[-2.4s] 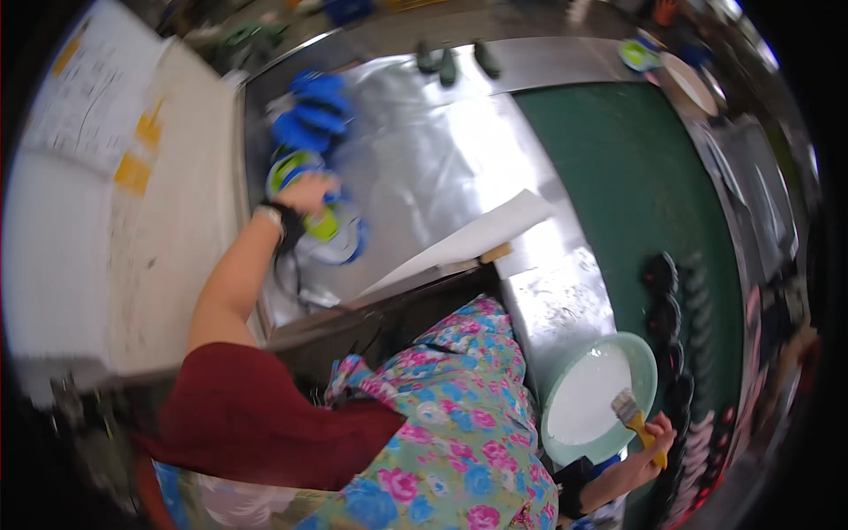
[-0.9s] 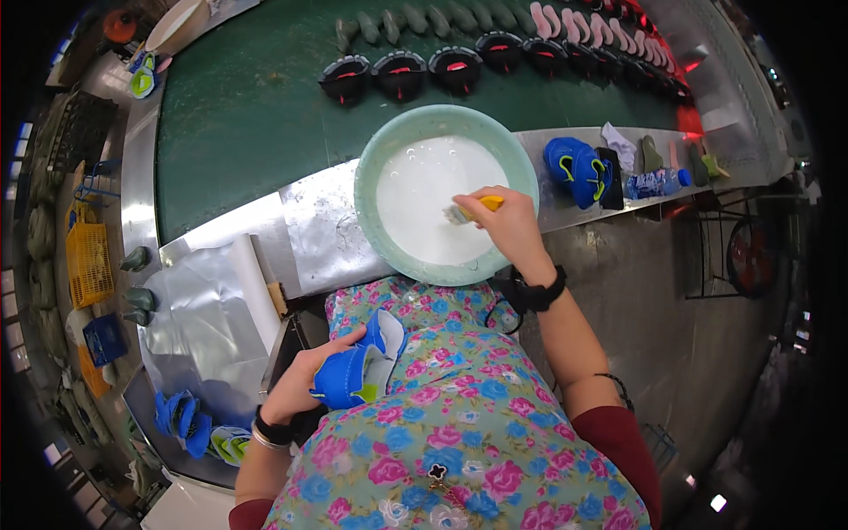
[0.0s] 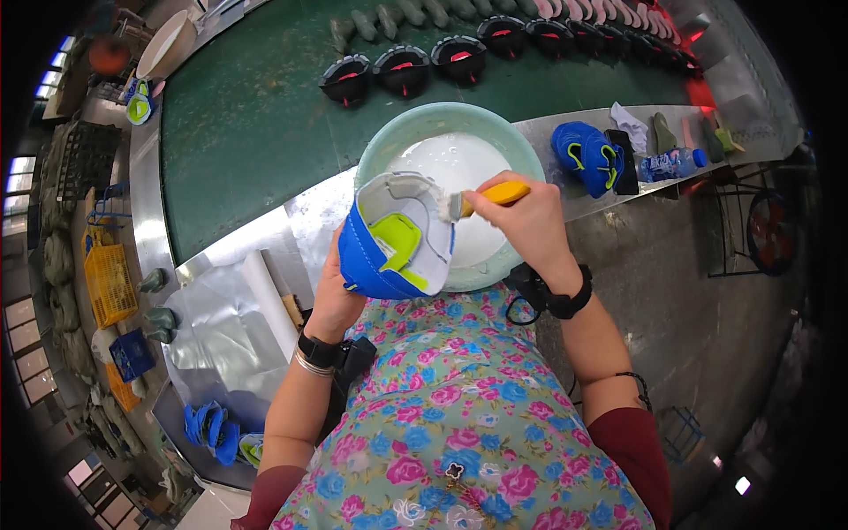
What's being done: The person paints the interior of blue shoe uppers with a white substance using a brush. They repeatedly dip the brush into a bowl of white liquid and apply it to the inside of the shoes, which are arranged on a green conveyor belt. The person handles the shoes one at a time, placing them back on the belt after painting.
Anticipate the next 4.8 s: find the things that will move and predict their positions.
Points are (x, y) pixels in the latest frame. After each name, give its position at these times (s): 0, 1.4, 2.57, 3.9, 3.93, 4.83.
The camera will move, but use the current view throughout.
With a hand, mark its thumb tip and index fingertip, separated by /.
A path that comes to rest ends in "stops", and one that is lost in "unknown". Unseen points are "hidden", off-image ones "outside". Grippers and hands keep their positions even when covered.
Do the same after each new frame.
yellow-handled brush: (482, 199) (519, 200) (509, 155) (390, 327) (396, 325) (425, 211)
blue shoe upper: (396, 238) (342, 201) (336, 81) stops
blue shoe upper: hidden hidden (275, 451) (319, 267) (321, 268) (390, 268)
left hand: (370, 256)/(359, 215) (322, 214)/(339, 204) (276, 451)/(268, 437) (334, 304)/(306, 264) (333, 298)/(299, 261) (360, 275)/(366, 252)
right hand: (468, 198)/(479, 196) (514, 184)/(521, 192) (487, 114)/(490, 131) (369, 345)/(341, 317) (371, 344)/(347, 315) (435, 226)/(429, 203)

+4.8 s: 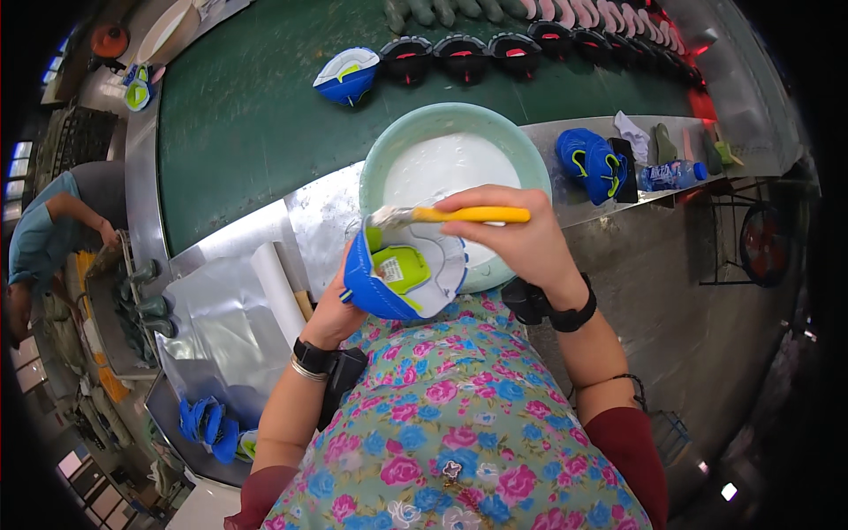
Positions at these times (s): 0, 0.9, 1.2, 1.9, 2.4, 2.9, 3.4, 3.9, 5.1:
yellow-handled brush: (448, 215) (499, 205) (448, 227) (514, 177) (531, 147) (553, 165) (424, 244) (421, 295) (464, 214)
blue shoe upper: (403, 268) (389, 225) (384, 262) (289, 134) (341, 76) stops
blue shoe upper: (258, 447) (258, 447) (258, 447) (258, 447) (258, 447) (274, 434) (233, 293) (353, 226) (411, 257)
left hand: (372, 273)/(377, 250) (362, 240)/(355, 211) (367, 246)/(394, 242) (273, 151)/(266, 143) (297, 202)/(306, 189) (269, 447)/(255, 456) (227, 319)/(223, 310) (290, 273)/(295, 222) (379, 259)/(379, 222)
right hand: (457, 230)/(452, 208) (493, 197)/(502, 201) (454, 243)/(451, 224) (516, 167)/(522, 172) (531, 119)/(530, 132) (532, 108)/(527, 129) (387, 248)/(384, 236) (386, 324)/(363, 280) (473, 229)/(470, 207)

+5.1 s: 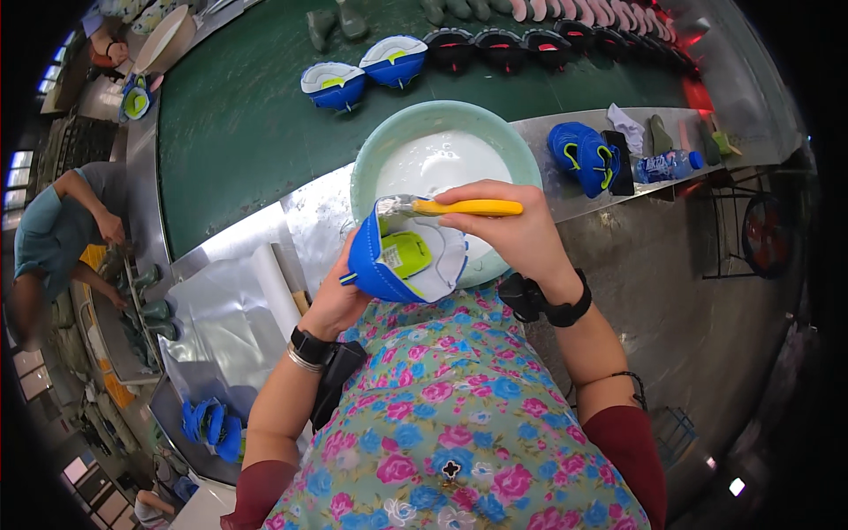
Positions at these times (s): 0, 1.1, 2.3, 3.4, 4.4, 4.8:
yellow-handled brush: (448, 207) (450, 214) (536, 166) (541, 187) (538, 186) (515, 178)
blue shoe upper: (404, 254) (418, 249) (278, 132) stops
dark green shoe last: (351, 20) (351, 20) (351, 20) (422, 4) stops
dark green shoe last: (319, 28) (319, 28) (319, 28) (319, 28) (397, 3) (398, 6)
left hand: (372, 256)/(373, 222) (403, 223)/(423, 220) (250, 132)/(234, 120) (419, 16)/(412, 11) (406, 15)/(387, 7) (301, 52)/(273, 48)
right hand: (456, 221)/(453, 200) (456, 224)/(453, 206) (541, 160)/(541, 162) (549, 185)/(552, 186) (545, 184)/(547, 186) (523, 176)/(526, 177)

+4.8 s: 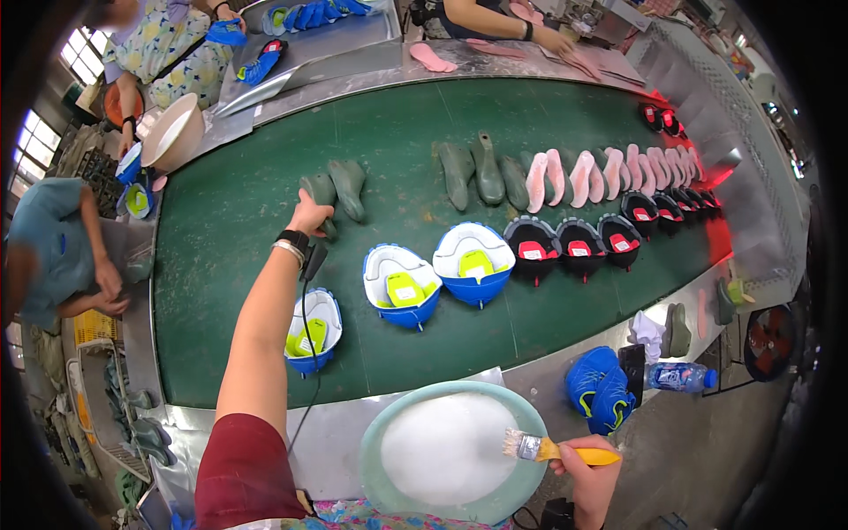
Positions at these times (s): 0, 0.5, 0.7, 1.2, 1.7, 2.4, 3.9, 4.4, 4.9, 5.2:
yellow-handled brush: (559, 450) (555, 457) (551, 459) (554, 475) (536, 529) outside (495, 493) (491, 518) (505, 489) (506, 491)
blue shoe upper: (313, 331) (313, 331) (313, 331) (313, 331) (313, 331) (311, 337) (336, 271) (322, 286) stops
dark green shoe last: (348, 188) (422, 178) stops
dark green shoe last: (319, 197) (392, 176) (395, 176) (383, 195) stops
dark green shoe last: hidden hidden hidden hidden hidden hidden (336, 199) (336, 199) (360, 202) (353, 201)
dark green shoe last: hidden hidden hidden hidden hidden hidden (297, 217) (297, 217) (337, 198) (332, 198)
left hand: (336, 210)/(302, 188) (405, 197)/(370, 166) (411, 196)/(377, 165) (352, 209)/(341, 194) (265, 334)/(262, 330) (296, 348)/(296, 334) (346, 281)/(344, 281) (287, 261)/(272, 258) (348, 226)/(328, 204) (370, 238)/(359, 218)
right hand: (567, 450)/(569, 449) (562, 457)/(564, 454) (556, 459)/(558, 455) (559, 475)/(561, 469) outside/(547, 522) (542, 528)/(525, 529) (467, 476)/(471, 467) (463, 498)/(465, 494) (483, 469)/(486, 462) (484, 471)/(487, 465)

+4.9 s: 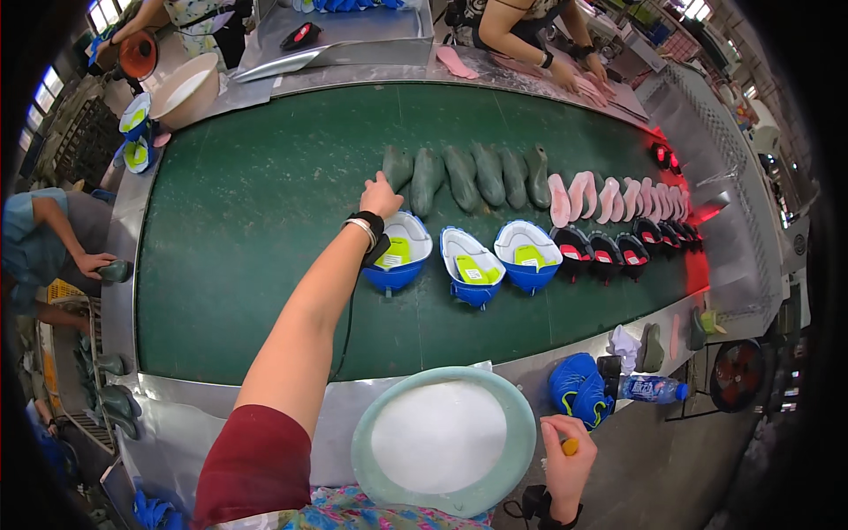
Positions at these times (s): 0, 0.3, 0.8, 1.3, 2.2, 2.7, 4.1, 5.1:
yellow-handled brush: (567, 448) (566, 450) (569, 451) (572, 471) (575, 478) (564, 495) (542, 471) (545, 475)
dark green shoe last: (425, 180) (431, 177) (458, 178) stops
dark green shoe last: (396, 171) (397, 169) (398, 169) hidden hidden (440, 166) stops
stack of blue shoe uppers: hidden hidden hidden outside (185, 500) (180, 422) (186, 417) (186, 417)
blue shoe upper: hidden hidden hidden hidden hidden (159, 254) (188, 264) (357, 254)
left hand: (399, 201)/(378, 176) (423, 216)/(417, 195) (427, 206)/(416, 197) (143, 380)/(151, 403) (201, 493)/(194, 497) (177, 430)/(187, 422) (198, 276)/(210, 266) (342, 269)/(349, 265)
right hand: (547, 432)/(550, 425) (546, 434)/(548, 429) (552, 432)/(552, 429) (563, 437)/(558, 429) (539, 464)/(535, 455) (546, 475)/(542, 470) (517, 447)/(518, 445) (529, 457)/(530, 453)

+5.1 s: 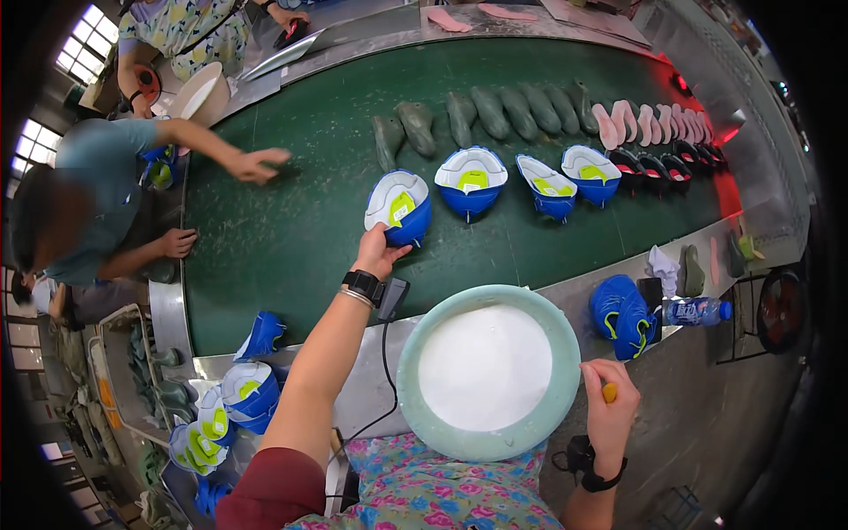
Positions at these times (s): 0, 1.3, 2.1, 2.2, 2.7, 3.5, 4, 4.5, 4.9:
yellow-handled brush: (608, 392) (564, 436) (489, 491) (499, 487) (543, 394) (489, 432) (512, 429) (540, 411) (483, 474)
blue shoe upper: (399, 208) (437, 193) stops
blue shoe upper: (261, 337) (372, 305) (461, 394) (453, 406) (411, 468) (423, 402) (407, 373) (410, 365) (437, 419)
left hand: (387, 224)/(393, 221) (321, 372)/(339, 376) (423, 472)/(413, 432) (418, 480)/(401, 436) (385, 522)/(385, 472) (413, 445)/(407, 400) (401, 432)/(390, 388) (389, 419)/(395, 395) (438, 427)/(451, 431)
right hand: (590, 374)/(590, 370) (525, 421)/(537, 397) (464, 507)/(459, 485) (476, 495)/(472, 477) (540, 396)/(545, 390) (493, 442)/(494, 426) (505, 426)/(511, 426) (535, 408)/(542, 405) (483, 486)/(485, 472)

